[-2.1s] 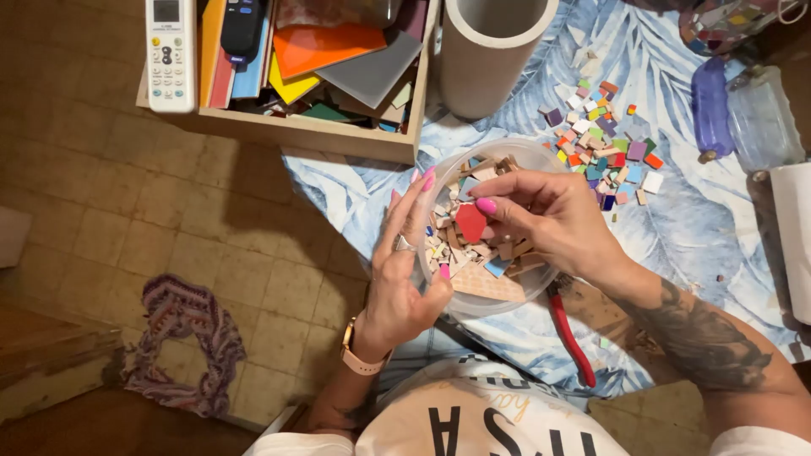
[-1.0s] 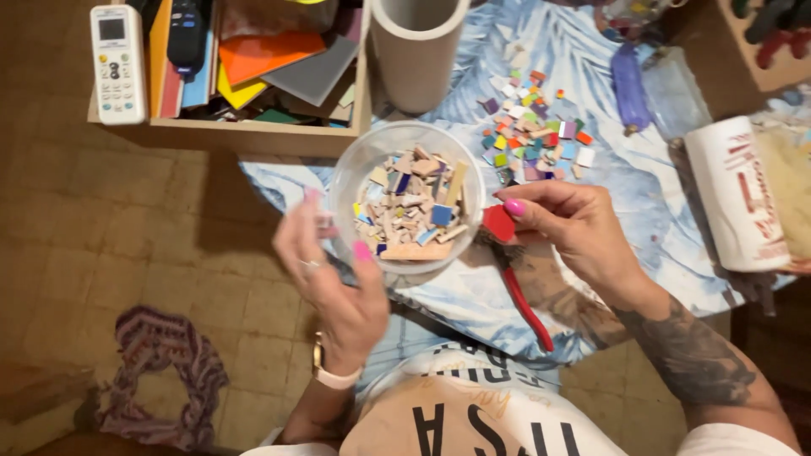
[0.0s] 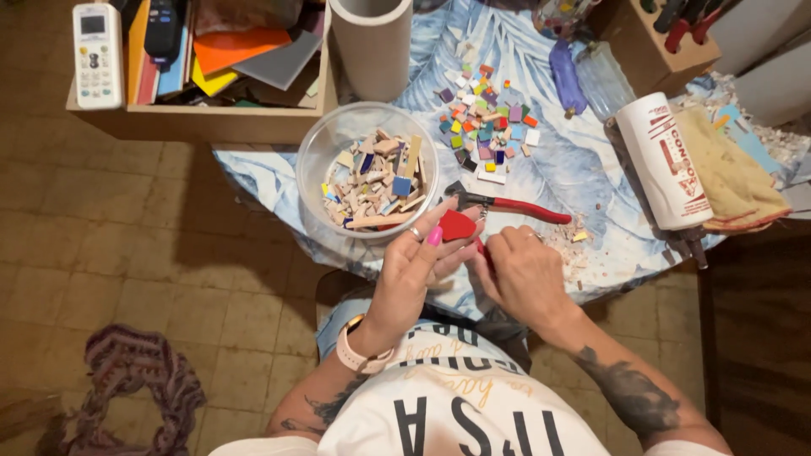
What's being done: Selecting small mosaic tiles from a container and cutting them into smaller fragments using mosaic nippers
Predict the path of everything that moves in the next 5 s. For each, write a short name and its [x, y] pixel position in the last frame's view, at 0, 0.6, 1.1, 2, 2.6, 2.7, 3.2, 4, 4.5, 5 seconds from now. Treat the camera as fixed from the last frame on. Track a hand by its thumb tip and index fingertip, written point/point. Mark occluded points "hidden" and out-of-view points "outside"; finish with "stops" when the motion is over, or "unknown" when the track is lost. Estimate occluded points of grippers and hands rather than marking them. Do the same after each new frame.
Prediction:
red mosaic tile: [456, 227] [474, 234] [528, 217] [548, 227] [547, 225] [547, 224] stops
red-handled mosaic nippers: [488, 218] [618, 161] [618, 192] [598, 237] [598, 234] [600, 230] [603, 236] [598, 244] stops
left hand: [436, 232]/[456, 205] [492, 240]/[492, 222] [525, 212]/[526, 199] [541, 223]/[547, 218] [548, 221]/[551, 217] [546, 220]/[549, 216] [545, 215]/[551, 205] [548, 216]/[552, 206] [548, 219]/[553, 212] [549, 214]/[553, 205]
right hand: [476, 256]/[496, 257] [611, 194]/[609, 175] [630, 218]/[618, 184] [634, 266]/[612, 238] [631, 262]/[612, 239] [630, 259]/[612, 233] [638, 268]/[613, 225] [624, 274]/[600, 237] [623, 272]/[603, 247] [623, 269]/[603, 237]

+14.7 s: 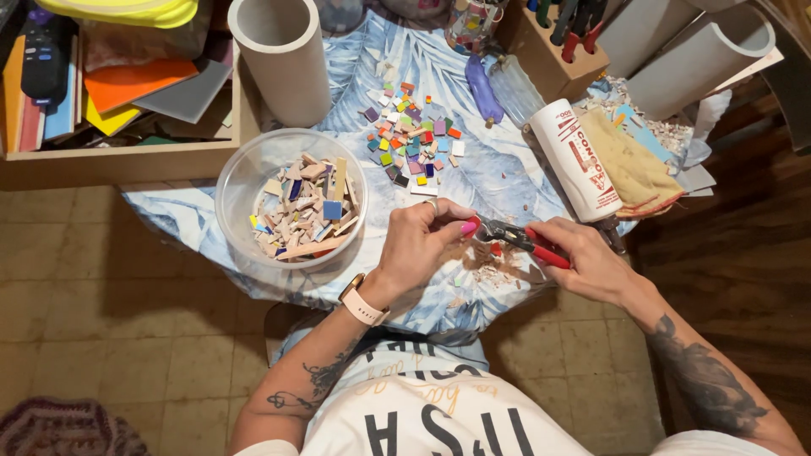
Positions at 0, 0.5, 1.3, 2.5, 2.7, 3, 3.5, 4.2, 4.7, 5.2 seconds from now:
right hand: [545, 263]/[525, 228] [544, 261]/[525, 228] [545, 266]/[526, 239] [545, 271]/[523, 239] [545, 271]/[523, 241] [545, 270]/[523, 238] [545, 272]/[524, 241] [550, 269]/[528, 240] [556, 264]/[541, 230] [552, 266]/[533, 231]

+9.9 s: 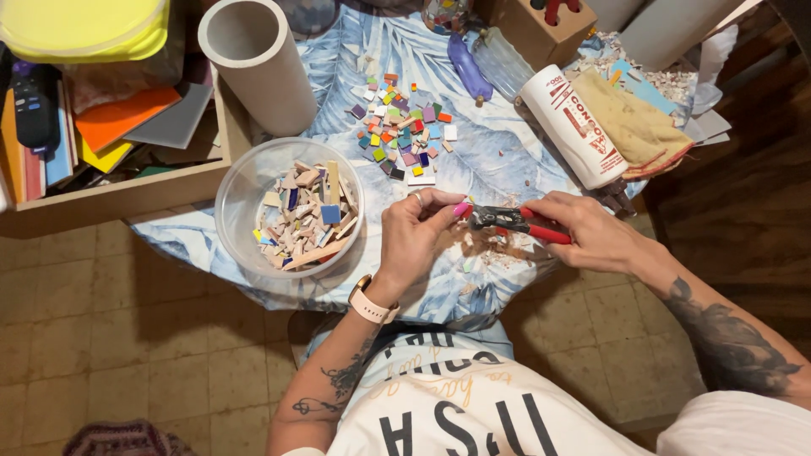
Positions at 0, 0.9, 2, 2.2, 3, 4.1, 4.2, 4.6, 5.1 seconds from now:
red mosaic tile: [465, 210] [466, 211] [470, 216] [469, 216] [457, 207] [461, 192] [462, 196] [463, 198] hidden
red-handled mosaic nippers: [521, 220] [523, 218] [522, 222] [522, 222] [574, 201] [567, 189] [566, 189] [566, 188] [560, 195]
left hand: [463, 207]/[463, 196] [461, 208]/[456, 201] [463, 210]/[456, 204] [463, 207]/[457, 200] [452, 200]/[452, 192] [456, 211]/[453, 183] [456, 211]/[454, 185] [454, 214]/[453, 187] [437, 197]/[401, 155]
right hand: [548, 245]/[522, 210] [550, 242]/[524, 207] [550, 246]/[526, 219] [551, 246]/[530, 223] [543, 226]/[544, 198] [538, 224]/[542, 189] [537, 225]/[540, 191] [537, 225]/[540, 191] [534, 227]/[539, 197]

